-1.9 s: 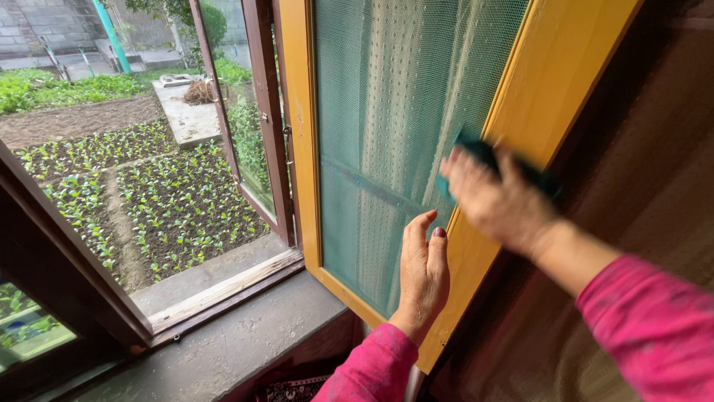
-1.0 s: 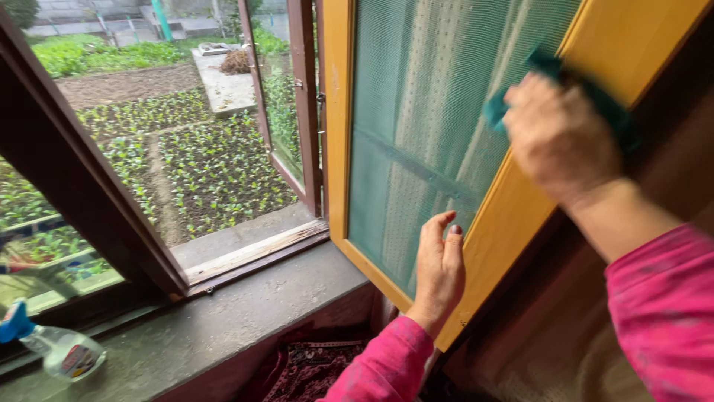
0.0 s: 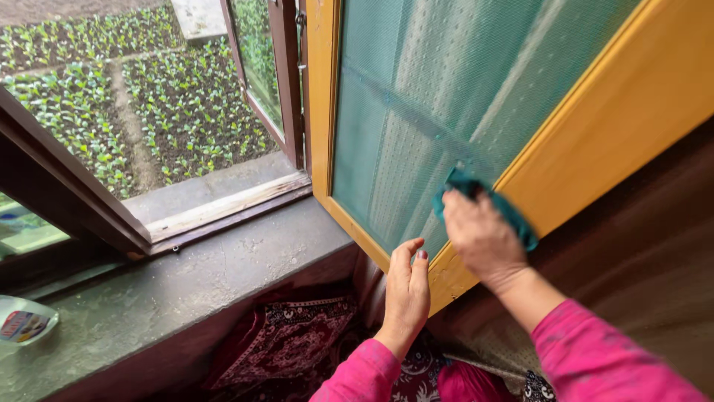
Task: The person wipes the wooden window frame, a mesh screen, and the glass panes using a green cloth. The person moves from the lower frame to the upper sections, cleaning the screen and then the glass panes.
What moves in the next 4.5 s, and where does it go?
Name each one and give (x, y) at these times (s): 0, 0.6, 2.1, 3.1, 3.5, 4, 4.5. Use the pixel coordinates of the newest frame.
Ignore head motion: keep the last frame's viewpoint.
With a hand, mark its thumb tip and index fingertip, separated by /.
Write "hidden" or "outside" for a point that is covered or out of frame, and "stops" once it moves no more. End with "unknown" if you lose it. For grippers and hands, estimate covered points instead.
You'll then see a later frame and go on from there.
green cloth: (485, 204) (419, 290) outside hidden hidden hidden hidden
left hand: (421, 253)/(419, 239) (370, 299)/(369, 288) outside unknown
right hand: (455, 223)/(451, 200) (409, 311)/(406, 295) outside unknown

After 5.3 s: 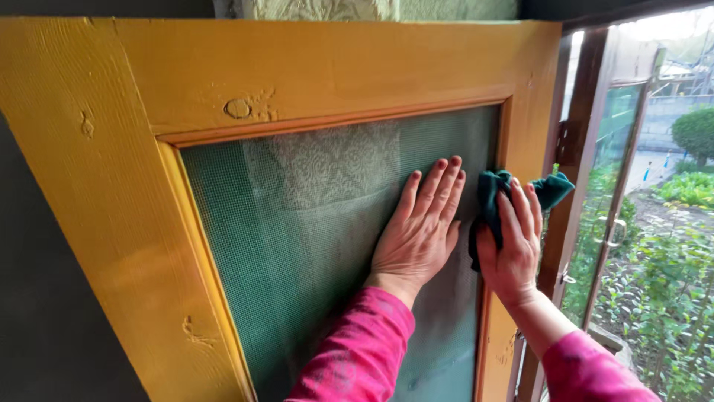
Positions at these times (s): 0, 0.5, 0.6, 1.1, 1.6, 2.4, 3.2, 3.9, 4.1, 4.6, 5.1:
green cloth: (504, 203) (510, 93) (503, 145) (512, 118) (490, 275) (493, 321) (328, 171) (304, 189) (269, 205) (195, 225) hidden
left hand: (459, 224)/(459, 170) (444, 218)/(443, 168) (444, 222)/(444, 169) (444, 226)/(444, 176) (429, 259)/(434, 211) (402, 345)/(419, 309) (307, 296)/(309, 250) (253, 336)/(237, 284) (252, 335)/(239, 284) (257, 346)/(255, 296) (222, 391)/(224, 340)
right hand: (485, 217)/(503, 184) (500, 103)/(516, 65) (496, 157)/(511, 119) (509, 120)/(525, 78) (479, 282)/(506, 257) (488, 321)/(517, 294) (310, 204)/(291, 157) (255, 205)/(246, 187) (246, 230)/(243, 222) (175, 261)/(157, 233) unknown

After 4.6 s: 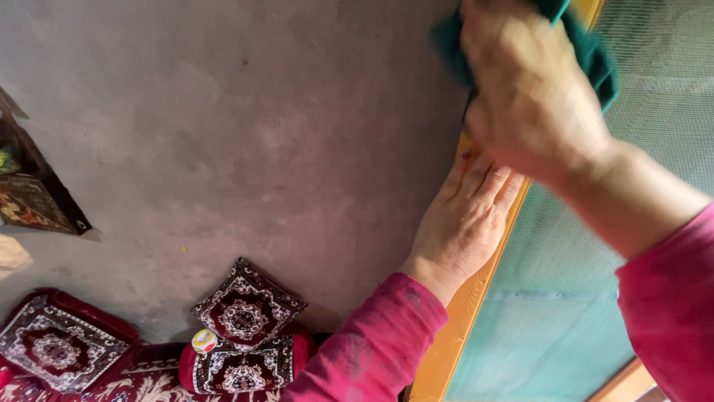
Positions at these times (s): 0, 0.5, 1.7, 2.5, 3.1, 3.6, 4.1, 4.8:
green cloth: (547, 50) hidden (483, 164) (487, 155) (481, 214) (678, 90) (663, 89) (636, 181)
left hand: (500, 204)/(520, 154) (461, 233)/(476, 190) (450, 278)/(442, 227) (458, 286)/(443, 230) (465, 288)/(457, 235) (493, 197)/(500, 141) (514, 210)/(515, 163) (526, 255)/(523, 212)

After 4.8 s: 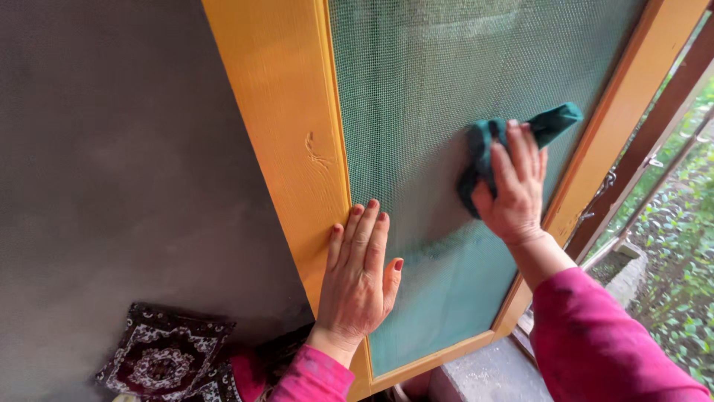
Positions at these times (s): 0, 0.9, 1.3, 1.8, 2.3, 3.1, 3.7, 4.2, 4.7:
green cloth: (504, 147) (525, 286) (524, 308) (509, 359) outside outside outside outside outside
left hand: (399, 261)/(383, 214) (451, 358)/(449, 311) (466, 392)/(467, 345) (489, 395)/(487, 355) outside outside outside outside outside
right hand: (481, 180)/(494, 144) (529, 280)/(553, 267) (517, 310)/(544, 297) (520, 353)/(522, 342) outside outside outside outside outside

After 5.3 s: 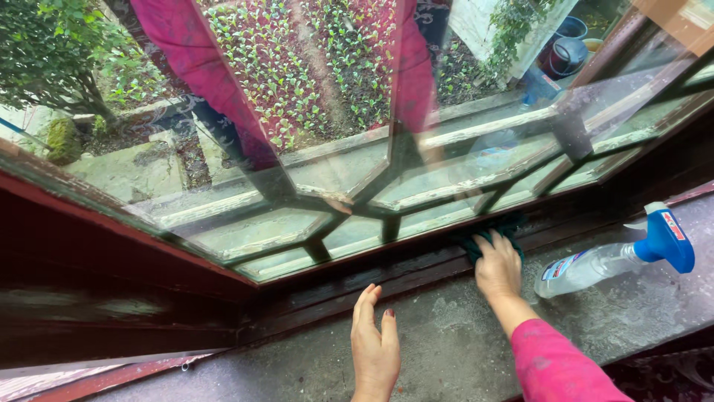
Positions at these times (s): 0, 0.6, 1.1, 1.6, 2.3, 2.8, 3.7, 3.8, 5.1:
green cloth: (491, 238) (478, 245) (432, 264) (501, 259) (613, 306) outside (600, 213) (580, 217) (443, 257)
clear spray bottle with blue trigger head: (608, 260) (608, 260) (608, 260) (608, 260) (589, 271) (705, 263) outside stops
left hand: (387, 312)/(377, 289) (396, 315)/(388, 292) (435, 313)/(427, 289) (528, 294)/(513, 267) (600, 285)/(585, 244) outside (580, 234)/(554, 213) (573, 236)/(550, 214) (413, 302)/(396, 277)
right hand: (477, 257)/(471, 237) (472, 267)/(460, 247) (437, 291)/(423, 267) (506, 289)/(503, 261) (606, 294)/(609, 272) outside (561, 227)/(562, 205) (543, 235)/(541, 213) (424, 280)/(424, 267)

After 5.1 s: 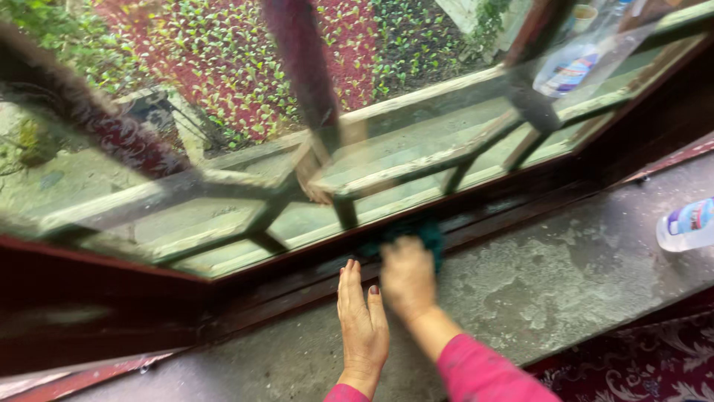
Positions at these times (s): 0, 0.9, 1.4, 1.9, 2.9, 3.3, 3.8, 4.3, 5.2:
green cloth: (411, 240) (265, 300) (229, 310) (357, 268) (557, 198) (661, 93) hidden hidden hidden
left hand: (373, 289)/(354, 263) (232, 352)/(221, 327) (185, 389)/(172, 364) (236, 371)/(228, 344) (485, 251)/(469, 230) (627, 158)/(600, 121) unknown
right hand: (391, 266)/(391, 251) (264, 331)/(252, 317) (228, 336)/(217, 319) (352, 292)/(337, 274) (567, 183)/(566, 173) (700, 61)/(687, 55) unknown

